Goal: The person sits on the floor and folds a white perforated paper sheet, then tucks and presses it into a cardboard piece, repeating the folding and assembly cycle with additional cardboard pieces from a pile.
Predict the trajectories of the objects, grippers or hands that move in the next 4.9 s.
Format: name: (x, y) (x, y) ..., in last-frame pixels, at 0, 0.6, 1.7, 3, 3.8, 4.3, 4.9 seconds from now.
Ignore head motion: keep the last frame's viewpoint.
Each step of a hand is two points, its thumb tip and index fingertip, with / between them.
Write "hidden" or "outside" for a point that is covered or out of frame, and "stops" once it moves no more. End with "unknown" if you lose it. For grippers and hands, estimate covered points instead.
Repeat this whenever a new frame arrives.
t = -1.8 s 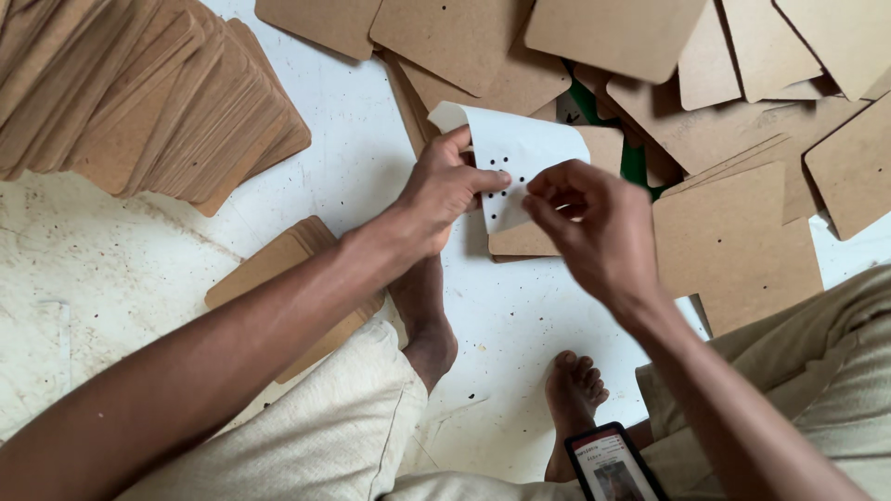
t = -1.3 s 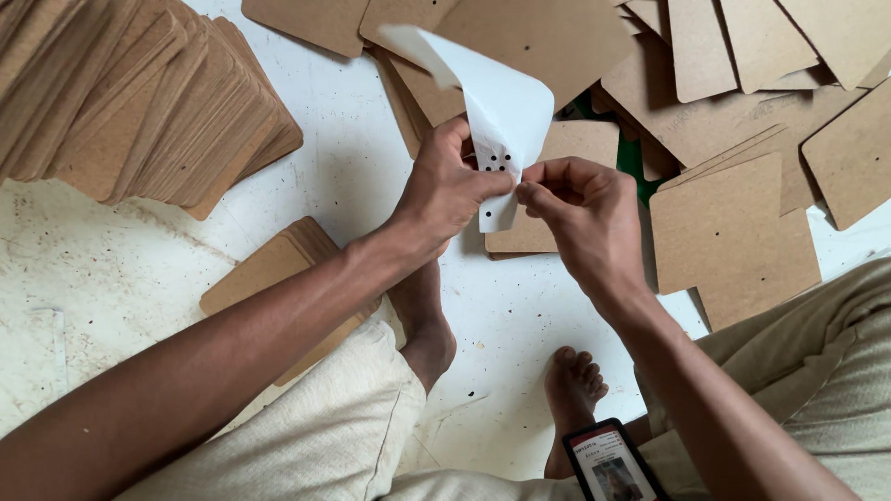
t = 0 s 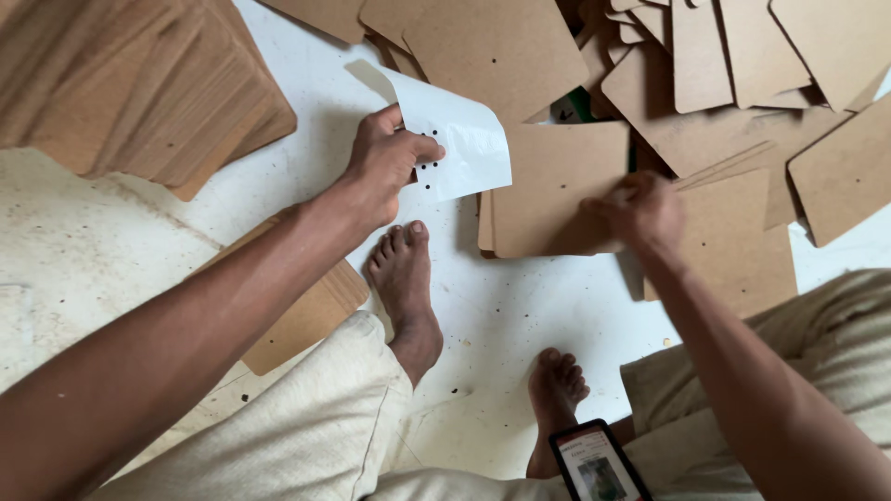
white sheet with black dots: (452, 139) (494, 147) (481, 81) (458, 120) (467, 69) (453, 100) (458, 146)
square brown cardboard piece: (561, 188) (840, 206) stops
square brown cardboard piece: hidden (546, 196) (546, 196) (594, 173) (536, 25) stops
left hand: (437, 150)/(435, 127) (488, 161)/(487, 127) (511, 176)/(501, 154) (441, 122)/(436, 103) (502, 163)/(490, 144) (497, 160)/(473, 140) (444, 149)/(423, 123)
right hand: (584, 203)/(617, 194) (558, 194)/(559, 172) (524, 176)/(515, 180) (671, 168)/(669, 167) (514, 162)/(518, 157) (517, 158)/(512, 159) (532, 225)/(533, 211)

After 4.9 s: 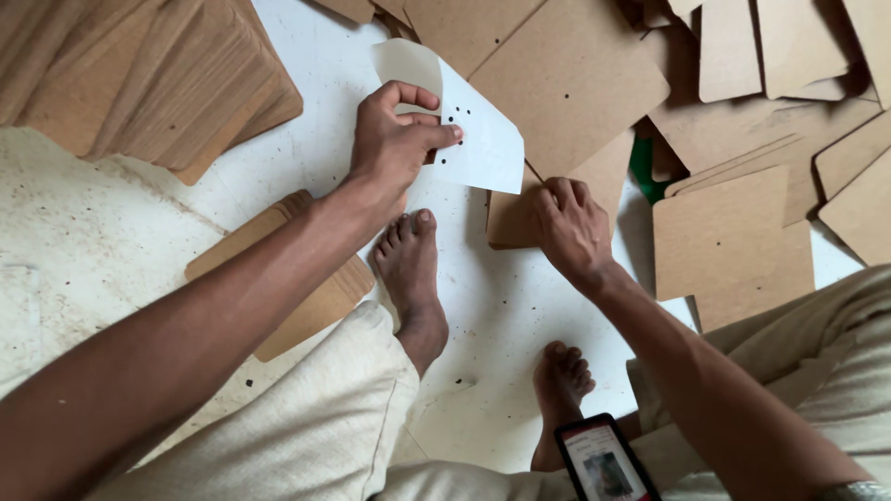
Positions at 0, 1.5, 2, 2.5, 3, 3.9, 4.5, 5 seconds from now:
white sheet with black dots: (471, 132) (471, 115) (512, 111) (490, 77) (476, 89) (460, 150) (477, 139) (491, 143)
square brown cardboard piece: (557, 192) (666, 97) outside outside outside outside hidden hidden
square brown cardboard piece: hidden (565, 172) (565, 172) (565, 172) (565, 172) (573, 183) outside outside
left hand: (455, 135)/(434, 107) (440, 125)/(436, 112) (507, 165)/(508, 155) (520, 156)/(516, 162) (505, 155)/(505, 155) (456, 141)/(457, 137) (492, 155)/(491, 149) (516, 165)/(514, 160)
right hand: (543, 215)/(545, 201) (746, 116)/(739, 123) (522, 173)/(533, 156) (538, 160)/(532, 159) (548, 157)/(540, 159) (618, 198)/(643, 187) (635, 176)/(642, 156) (531, 174)/(532, 172)

